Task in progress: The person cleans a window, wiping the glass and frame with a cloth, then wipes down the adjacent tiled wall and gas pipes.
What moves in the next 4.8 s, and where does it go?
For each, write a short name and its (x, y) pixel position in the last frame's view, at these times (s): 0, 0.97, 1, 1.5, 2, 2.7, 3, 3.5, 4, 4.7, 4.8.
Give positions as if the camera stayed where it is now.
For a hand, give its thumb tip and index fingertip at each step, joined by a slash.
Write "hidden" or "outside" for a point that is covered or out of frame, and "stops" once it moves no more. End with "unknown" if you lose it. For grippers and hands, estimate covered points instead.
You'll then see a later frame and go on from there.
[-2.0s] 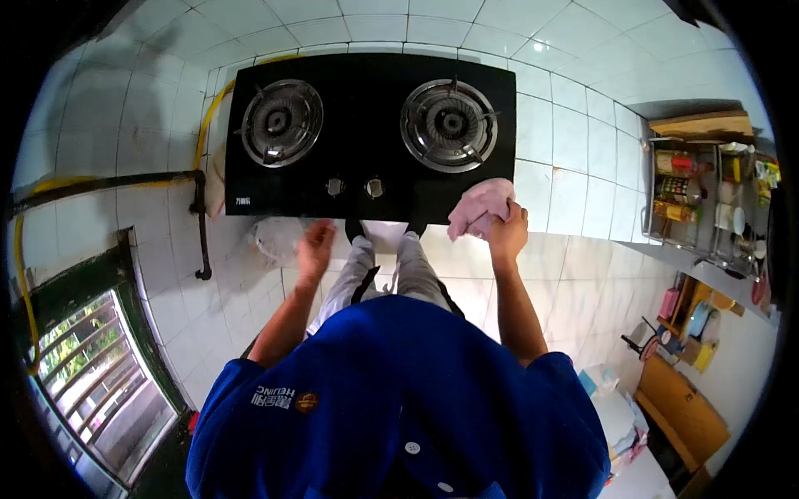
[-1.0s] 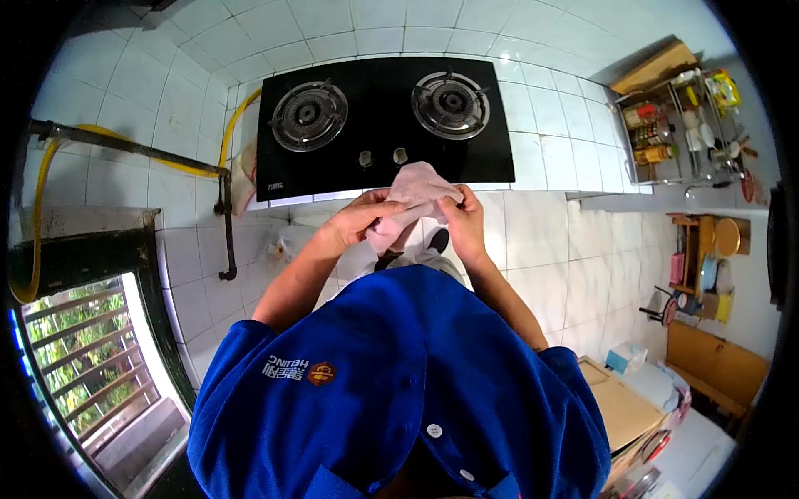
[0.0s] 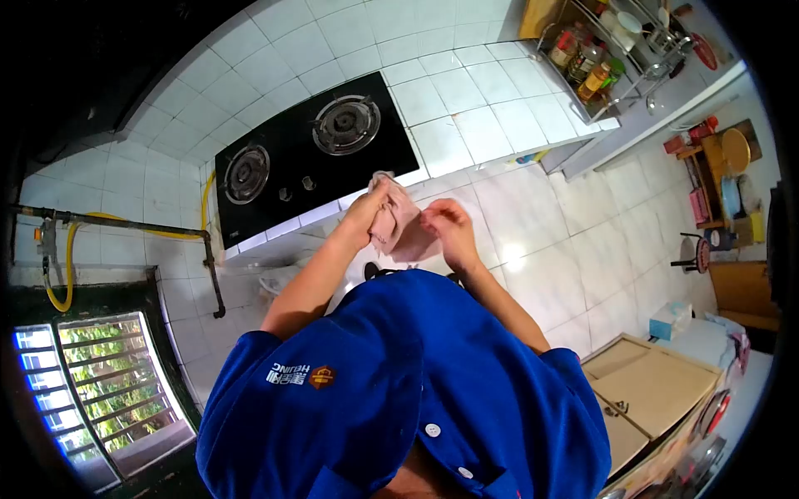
pink cleaning cloth: (399, 222) (519, 141) (517, 137) (473, 102) (426, 137) (265, 281) (213, 346) (143, 365) (117, 395) (127, 411) (128, 403)
green-framed glass window sash: (77, 402) (77, 402) (77, 402) (77, 402) (77, 402) (77, 402) (77, 402) (77, 402) (77, 402) (93, 424) (93, 430)
left hand: (387, 180)/(400, 190) (521, 190)/(538, 165) (521, 184)/(533, 161) (430, 113)/(434, 113) (362, 135)/(378, 127) (247, 313)/(237, 293) (219, 362)/(199, 350) (157, 384)/(134, 372) (149, 454)/(135, 461) (149, 482)/(145, 490) (153, 482)/(148, 493)
right hand: (427, 217)/(427, 204) (535, 153)/(527, 146) (533, 149)/(531, 145) (461, 110)/(465, 94) (412, 153)/(404, 132) (264, 305)/(247, 288) (221, 358)/(192, 338) (166, 382)/(142, 377) (118, 403)/(114, 400) (128, 419)/(119, 408) (130, 412)/(120, 401)

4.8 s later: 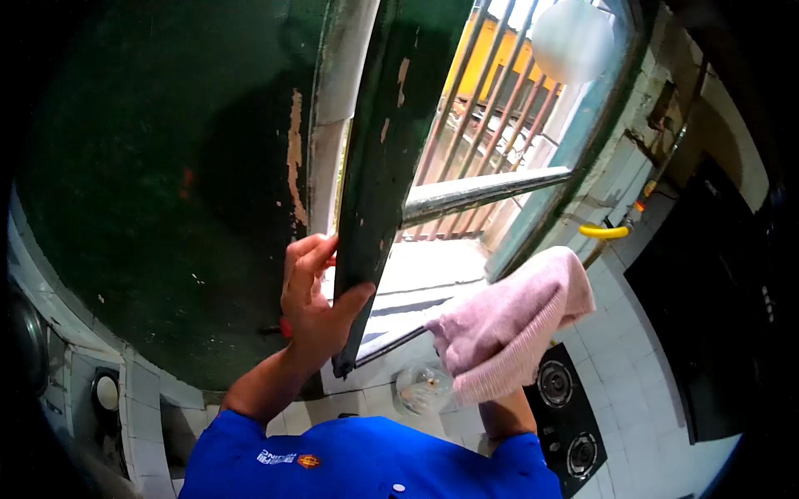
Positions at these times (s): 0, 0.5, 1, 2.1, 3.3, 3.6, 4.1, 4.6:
pink cleaning cloth: (512, 321) (571, 454) (567, 491) (587, 350) (769, 213) hidden (758, 177) (658, 92)
green-framed glass window sash: (497, 187) (591, 265) (651, 315) (660, 301) (657, 319) (653, 319) (639, 303) (627, 285)
left hand: (369, 286)/(331, 235) (501, 452)/(503, 421) (527, 490)/(566, 454) (569, 375)/(586, 337) unknown
right hand: (490, 307)/(498, 285) (571, 431)/(596, 410) (539, 480)/(582, 458) (574, 380)/(601, 362) (671, 411)/(690, 412) (671, 408)/(687, 412) (668, 415)/(683, 418) (669, 416)/(683, 419)

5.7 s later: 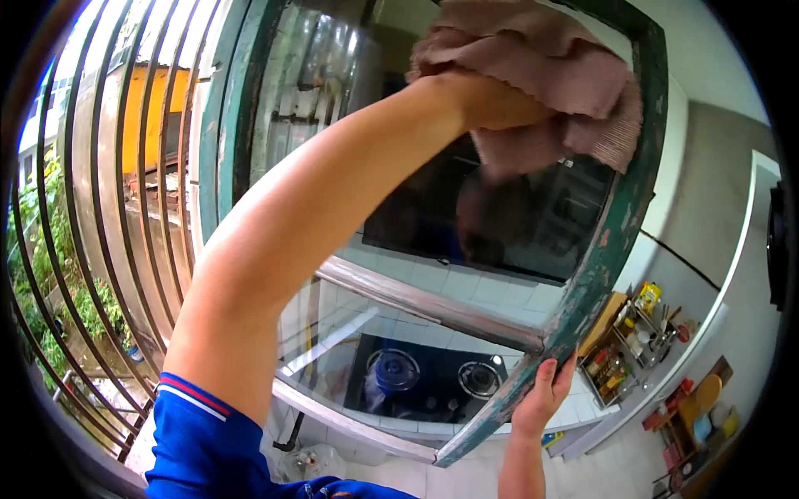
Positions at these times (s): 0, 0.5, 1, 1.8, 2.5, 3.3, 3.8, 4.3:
pink cleaning cloth: (537, 75) (307, 48) (555, 136) (304, 60) (560, 105) (515, 230) (328, 82) (311, 70)
green-framed glass window sash: (406, 294) (392, 287) (409, 294) (389, 287) (414, 296) (408, 293) (386, 283) (380, 280)
left hand: (551, 101)/(560, 85) (356, 56)/(359, 36) (571, 157)/(584, 130) (352, 56)/(350, 28) (584, 141)/(602, 104) (495, 226)/(524, 188) (333, 110)/(355, 86) (328, 86)/(318, 34)

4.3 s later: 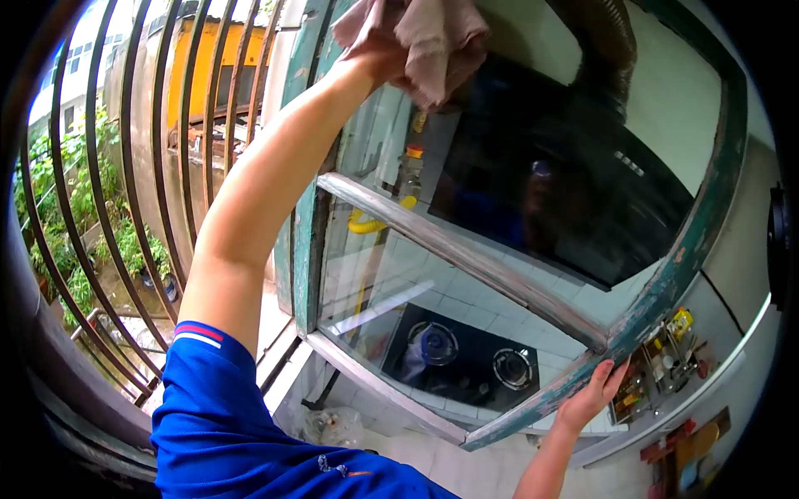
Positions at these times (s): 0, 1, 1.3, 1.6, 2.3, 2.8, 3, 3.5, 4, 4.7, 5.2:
pink cleaning cloth: (418, 35) (422, 71) (386, 115) (433, 152) (517, 203) (587, 206) (584, 257) (544, 157) (335, 300) (353, 259) (477, 349)
green-framed glass window sash: (462, 256) (461, 253) (469, 260) (477, 268) (482, 272) (487, 272) (483, 273) (480, 267) (476, 257) (473, 247) (481, 255)
left hand: (435, 54)/outside (411, 81)/(411, 35) (396, 105)/(400, 59) (447, 139)/(463, 93) (528, 211)/(563, 183) (583, 217)/(621, 194) (582, 239)/(622, 221) (512, 164)/(535, 130) (358, 283)/(353, 252) (377, 293)/(374, 274) (501, 394)/(517, 364)

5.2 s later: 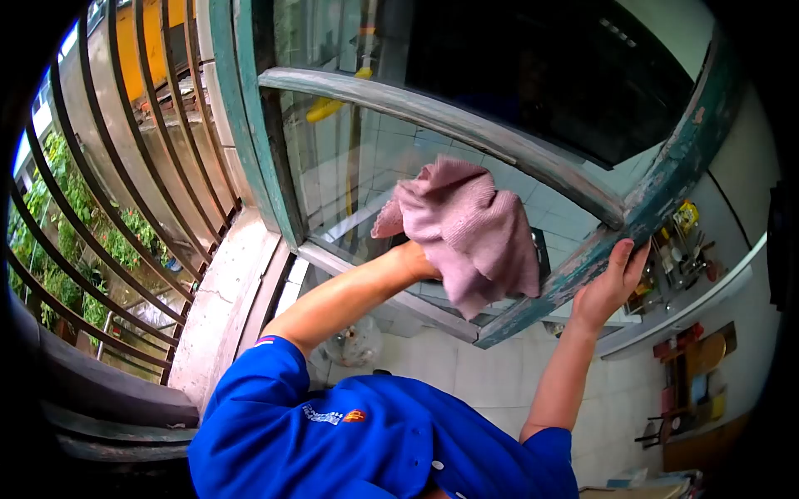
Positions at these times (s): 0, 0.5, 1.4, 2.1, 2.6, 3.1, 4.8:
pink cleaning cloth: (467, 231) (497, 244) (503, 262) (379, 241) (367, 244) (429, 297) (342, 207)
green-framed glass window sash: (456, 122) (456, 119) (453, 113) (470, 123) (471, 117) (474, 117) (451, 103)
left hand: (502, 283)/(517, 245) (535, 259)/(538, 223) (535, 278)/(545, 248) (358, 278)/(392, 287) (387, 255)/(376, 228) (394, 299)/(387, 296) (387, 196)/(377, 188)
right hand: (631, 240)/(638, 217) (631, 237)/(636, 216) (632, 234)/(639, 215) (634, 239)/(639, 216) (633, 239)/(643, 222) (634, 242)/(642, 225) (637, 243)/(645, 233)

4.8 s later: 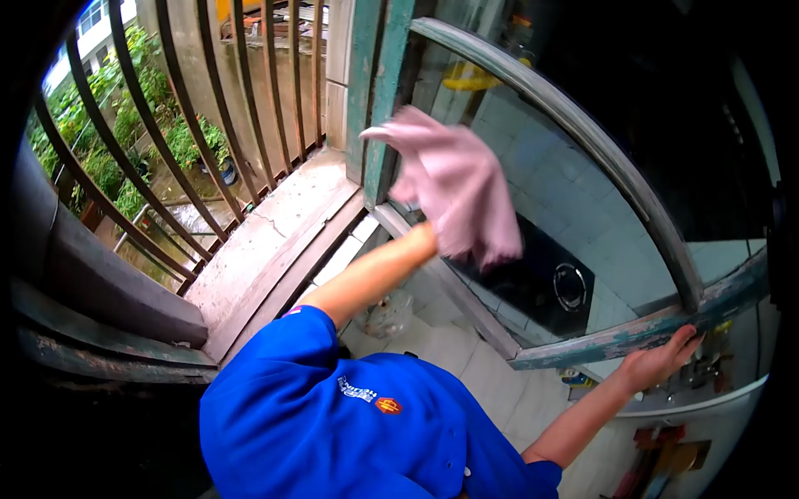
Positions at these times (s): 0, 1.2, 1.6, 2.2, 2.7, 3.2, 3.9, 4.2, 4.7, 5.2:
pink cleaning cloth: (452, 185) (447, 238) (523, 313) (545, 325) (570, 315) (513, 213) (447, 167) (436, 178) (415, 139) (418, 192)
green-framed glass window sash: (584, 127) (599, 209) (601, 223) (621, 192) (616, 168) (594, 146) (584, 142) (579, 141) (581, 142) (587, 137)
left hand: (500, 191)/(495, 180) (485, 259)/(485, 253) (528, 374)/(531, 363) (520, 370)/(528, 357) (583, 343)/(583, 323) (536, 241)/(534, 219) (478, 198)/(473, 175) (466, 207)/(463, 182) (468, 184)/(459, 147) (463, 216)/(456, 183)
right hand: (695, 328)/(700, 322) (694, 327)/(703, 309) (695, 329)/(703, 309) (695, 328)/(706, 306) (696, 330)/(706, 309) (693, 329)/(699, 316) unknown

